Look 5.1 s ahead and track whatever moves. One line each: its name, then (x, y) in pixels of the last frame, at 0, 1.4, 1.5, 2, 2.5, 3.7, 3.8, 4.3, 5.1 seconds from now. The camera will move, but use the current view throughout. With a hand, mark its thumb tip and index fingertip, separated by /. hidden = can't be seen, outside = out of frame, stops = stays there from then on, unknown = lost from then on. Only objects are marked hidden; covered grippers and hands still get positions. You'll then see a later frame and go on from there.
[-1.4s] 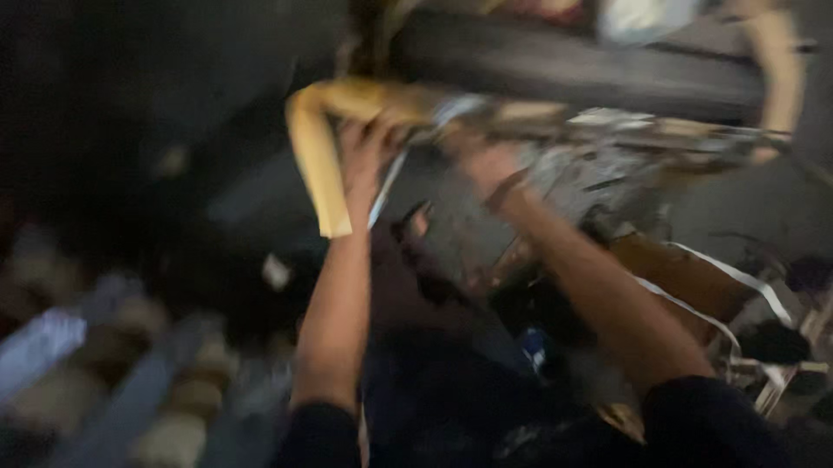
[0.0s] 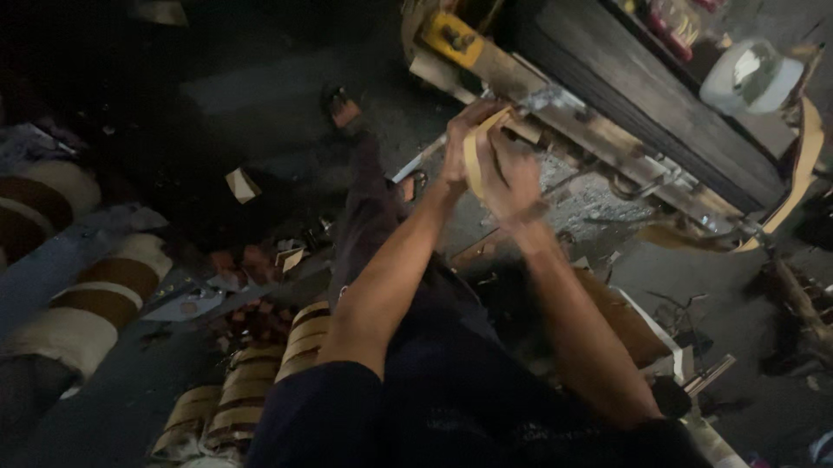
narrow tan paper strip: (474, 149) (554, 133) (566, 189) (526, 142) (498, 187) (516, 97) (520, 109) (553, 159) (512, 185)
left hand: (505, 121)/(510, 105) (501, 93)/(511, 78) (515, 104)/(523, 86) (522, 112)/(528, 98) (513, 131)/(512, 107) (512, 127)/(528, 96) (515, 125)/(529, 103) (529, 118)/(534, 113) (515, 119)/(522, 102)
right hand: (484, 143)/(481, 153) (548, 199)/(570, 192) (541, 216)/(571, 189) (515, 154)/(543, 140) (499, 138)/(497, 146) (529, 151)/(556, 121) (533, 143)/(558, 123) (545, 166)/(556, 158) (511, 134)/(509, 134)

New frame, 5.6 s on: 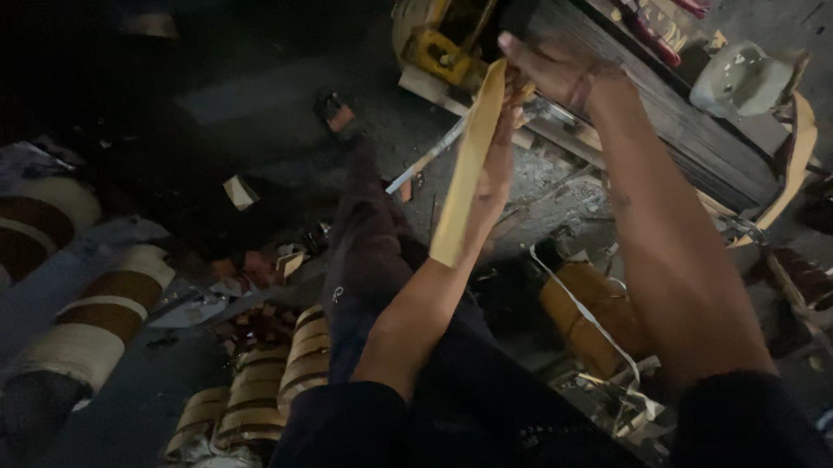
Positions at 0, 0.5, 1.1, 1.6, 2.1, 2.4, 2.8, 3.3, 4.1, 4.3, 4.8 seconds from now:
narrow tan paper strip: (479, 137) (488, 39) (487, 50) (552, 155) (559, 87) (590, 113) (557, 124) (585, 92) (541, 158) (536, 124) (583, 84)
left hand: (500, 114)/(500, 102) (524, 99)/(527, 91) (536, 74)/(511, 97) (520, 125)/(526, 89) (523, 98)/(518, 94) (529, 104)/(532, 98) (545, 97)/(544, 88) (538, 94)/(517, 103) (530, 107)/(532, 92) (527, 103)/(527, 94) (533, 100)/(529, 100)
right hand: (506, 43)/(512, 70) (600, 88)/(602, 89) (526, 131)/(549, 116) (547, 151)/(540, 160) (564, 27)/(552, 28) (637, 72)/(617, 74) (514, 157)/(534, 158) (628, 153)/(619, 147) (543, 146)/(536, 152) (534, 71)/(525, 77) (629, 87)/(602, 88)

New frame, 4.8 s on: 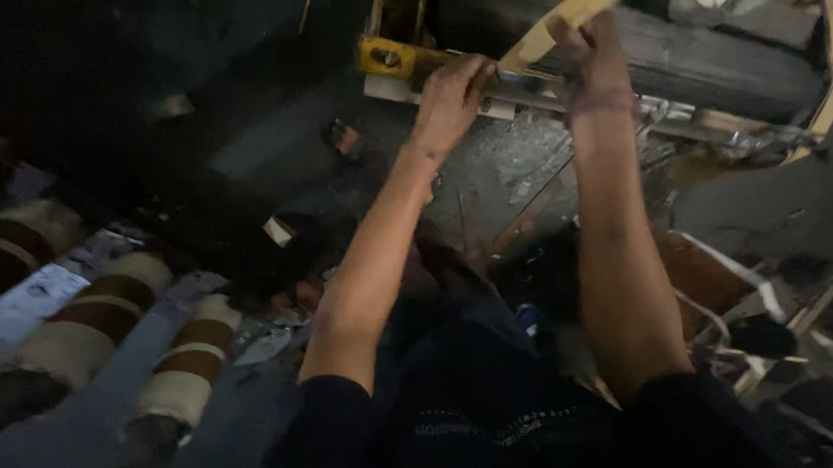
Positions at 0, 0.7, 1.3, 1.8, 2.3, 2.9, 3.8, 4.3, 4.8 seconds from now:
narrow tan paper strip: (544, 36) (509, 87) (509, 36) (511, 44) (483, 98) (504, 95) (497, 84) (474, 97) (475, 100)
left hand: (492, 68)/(492, 70) (502, 56)/(466, 88) (511, 90)/(504, 66) (505, 73)/(499, 77) (517, 50)/(487, 100) (495, 97)/(498, 53) (477, 94)/(491, 75) (483, 77)/(470, 80) (488, 88)/(477, 89)
right hand: (596, 24)/(572, 34) (491, 116)/(508, 107) (512, 68)/(516, 43) (520, 89)/(533, 74) (486, 109)/(510, 88) (499, 116)/(507, 101) (513, 69)/(521, 67) (474, 100)/(473, 98) (477, 107)/(474, 109)

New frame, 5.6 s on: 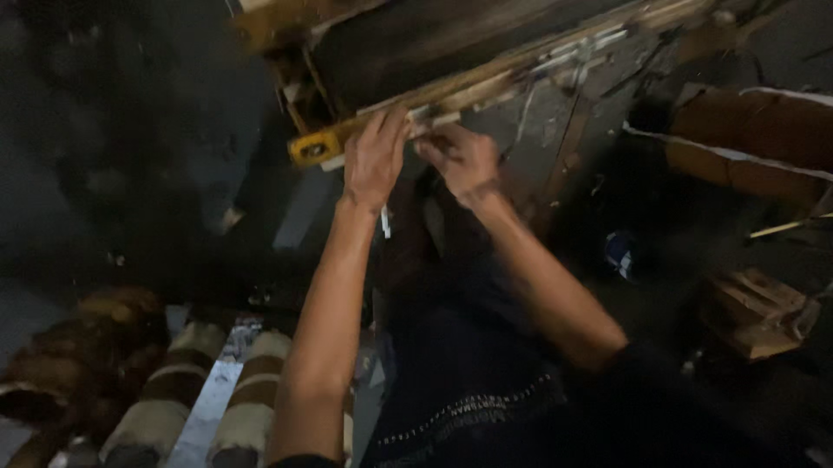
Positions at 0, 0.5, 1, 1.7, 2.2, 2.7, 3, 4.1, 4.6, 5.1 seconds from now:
narrow tan paper strip: (410, 126) (405, 130) (400, 138) (396, 137) (399, 118) (404, 117) (397, 124) stops
left hand: (401, 133)/(402, 110) (399, 118)/(396, 111) (401, 113)/(398, 115) (404, 104)/(398, 111) (406, 118)/(412, 69) (411, 122)/(404, 91) (409, 118)/(409, 92) (391, 120)/(390, 108) (346, 178)/(351, 170) (419, 218)/(421, 214)
right hand: (437, 132)/(438, 117) outside unknown

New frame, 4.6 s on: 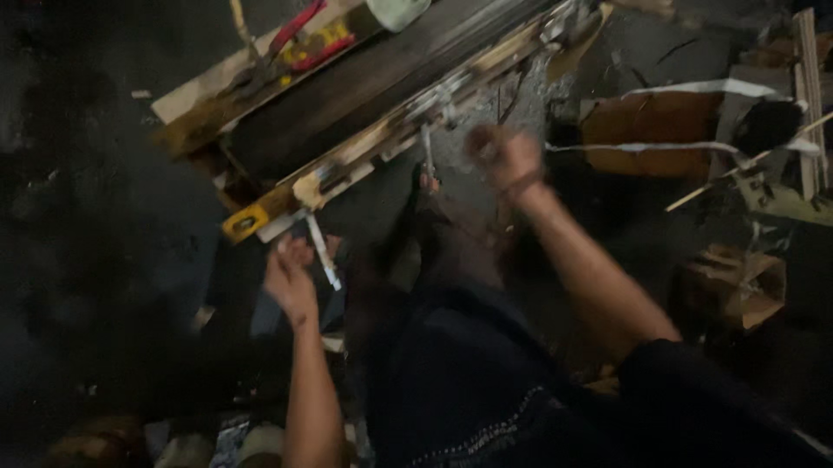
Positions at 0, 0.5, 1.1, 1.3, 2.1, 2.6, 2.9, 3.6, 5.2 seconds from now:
long tan paper strip: hidden hidden outside (529, 96) (518, 251) (580, 177) (675, 140) (654, 239) (590, 176)
left hand: (285, 245)/(291, 238) (363, 266)/(366, 262) (403, 203)/(404, 198) (472, 143)/(470, 134) (536, 265)/(529, 224) (576, 225)/(558, 173) (604, 239)/(594, 185) (369, 194)/(355, 177) (360, 218)/(357, 204)

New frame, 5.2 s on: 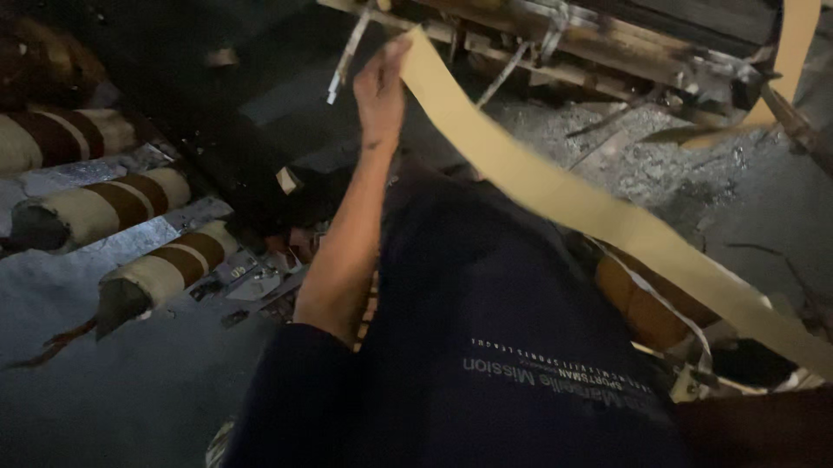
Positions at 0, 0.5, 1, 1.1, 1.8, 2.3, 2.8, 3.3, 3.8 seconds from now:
long tan paper strip: (599, 218) (686, 110) (753, 124) (722, 119) (470, 130) (560, 114) (547, 169) (521, 93) (526, 147)
left hand: (406, 52)/(416, 44) (666, 115)/(677, 87) (534, 183)/(530, 173) (515, 169)/(512, 169) (486, 78)/(477, 100) outside outside (533, 98)/(542, 48) (547, 160)/(543, 175)

